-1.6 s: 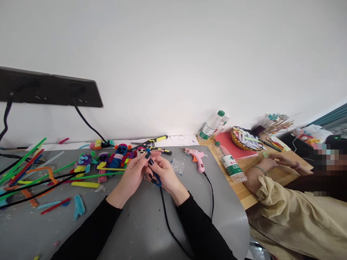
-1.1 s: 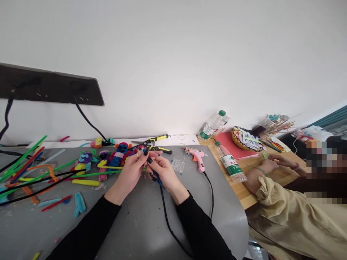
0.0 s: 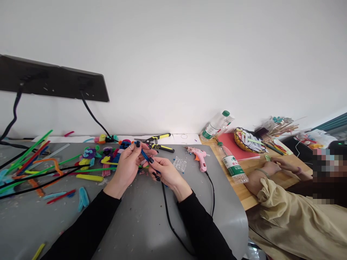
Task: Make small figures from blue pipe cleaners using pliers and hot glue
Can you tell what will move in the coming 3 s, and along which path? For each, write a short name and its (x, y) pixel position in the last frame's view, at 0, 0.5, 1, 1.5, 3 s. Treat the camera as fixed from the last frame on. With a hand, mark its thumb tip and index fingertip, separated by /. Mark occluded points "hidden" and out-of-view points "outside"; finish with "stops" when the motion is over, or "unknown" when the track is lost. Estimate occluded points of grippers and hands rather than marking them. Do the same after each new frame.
long blue pipe cleaner: (146, 157) (140, 153) (137, 156) (135, 156) (130, 148)
left hand: (144, 142)/(146, 148) (138, 139)/(139, 144) (134, 137)/(135, 143) (131, 137)/(134, 142) (117, 124)/(121, 131)
right hand: (150, 158)/(145, 166) (148, 161)/(141, 169) (140, 174)/(131, 169) (142, 170)/(133, 175) (145, 169)/(137, 162)

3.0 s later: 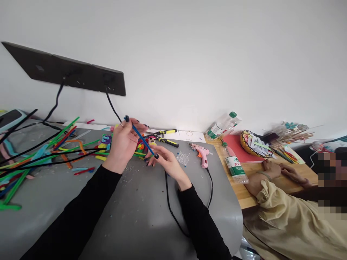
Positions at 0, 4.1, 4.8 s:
right hand: (152, 156)/(146, 150) (115, 179)/(110, 159) (153, 155)/(148, 138)

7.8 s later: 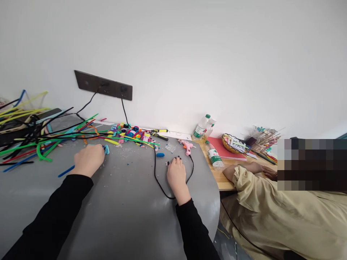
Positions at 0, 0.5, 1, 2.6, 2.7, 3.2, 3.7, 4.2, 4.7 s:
long blue pipe cleaner: (68, 170) (57, 174) (61, 162) hidden hidden hidden hidden (59, 163) (60, 158)
green-capped water bottle: (201, 127) (201, 127) (201, 127) (208, 134) stops
left hand: (102, 151)/(103, 154) (95, 156)/(90, 157) (101, 145)/(93, 150) unknown
right hand: (172, 164)/(172, 159) (172, 164)/(172, 158) (172, 157)/(172, 154) (214, 122)/(215, 119) (215, 123)/(216, 120) (188, 147)/(187, 146) (179, 168)/(182, 160) (179, 163)/(182, 156) (179, 160)/(181, 154)

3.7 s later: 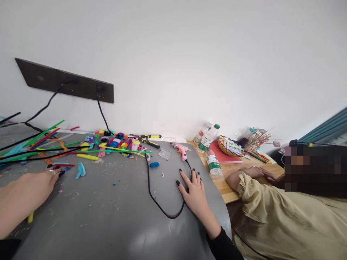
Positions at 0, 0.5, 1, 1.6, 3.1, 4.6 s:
right hand: (179, 185)/(181, 173) (178, 178)/(180, 168) (178, 175)/(179, 165) (151, 145)/(153, 140) (98, 132)/(99, 127) (170, 174)/(173, 164)

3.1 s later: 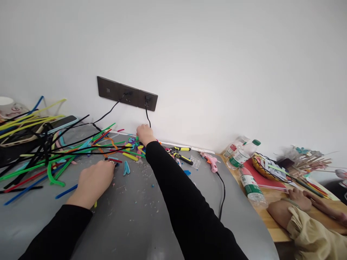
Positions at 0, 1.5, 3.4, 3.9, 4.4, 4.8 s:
long blue pipe cleaner: (70, 190) (54, 200) hidden (90, 161) (147, 140) (163, 153)
left hand: (105, 170)/(109, 174) (102, 168)/(103, 169) unknown
right hand: (137, 134)/(138, 131) (201, 187)/(202, 177) (55, 193)/(77, 171) (135, 164)/(134, 166) (168, 155)/(169, 163) (162, 162)/(161, 161)

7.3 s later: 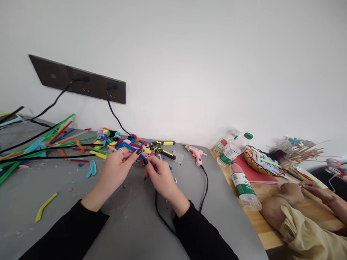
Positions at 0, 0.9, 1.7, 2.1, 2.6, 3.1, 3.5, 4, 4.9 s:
long blue pipe cleaner: (136, 150) (148, 164) (143, 158) (146, 166) (138, 159) (142, 159) (139, 160) (140, 156) (137, 155)
left hand: (145, 150)/(140, 157) (148, 163)/(155, 159) (150, 159)/(145, 165) (153, 165)/(148, 174) (142, 148)/(141, 153) (145, 148)/(140, 156) (143, 147)/(138, 156) unknown
right hand: (147, 163)/(142, 170) (152, 160)/(151, 167) (145, 163)/(145, 161) (144, 164)/(146, 150) (142, 164)/(145, 170) (141, 165)/(139, 165) (144, 169)/(138, 173) (147, 165)/(145, 173) (149, 163)/(149, 170)

